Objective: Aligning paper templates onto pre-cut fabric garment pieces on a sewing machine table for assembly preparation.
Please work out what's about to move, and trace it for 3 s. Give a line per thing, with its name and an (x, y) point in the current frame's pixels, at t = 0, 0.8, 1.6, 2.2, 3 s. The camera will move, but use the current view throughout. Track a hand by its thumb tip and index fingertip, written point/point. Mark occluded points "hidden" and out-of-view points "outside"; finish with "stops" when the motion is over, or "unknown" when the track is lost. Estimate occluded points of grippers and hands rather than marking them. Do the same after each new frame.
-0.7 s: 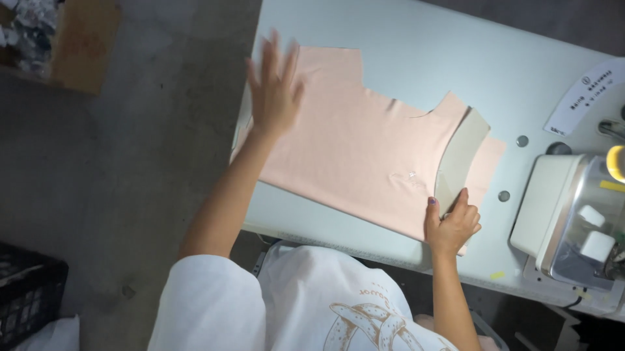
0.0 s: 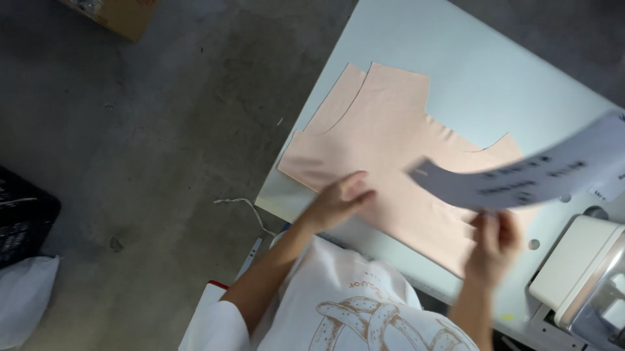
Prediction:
curved paper template with black handwriting: (513, 183) (359, 131) (354, 119) (363, 126) (364, 122)
left hand: (372, 194)/(367, 173) (300, 159)/(301, 160) (322, 183)/(313, 146) (341, 140)/(377, 91) (341, 141)/(388, 85)
right hand: (490, 215)/(489, 214) (393, 117)/(395, 117) (388, 103)/(403, 76) (383, 102)/(392, 80) (398, 95)/(399, 91)

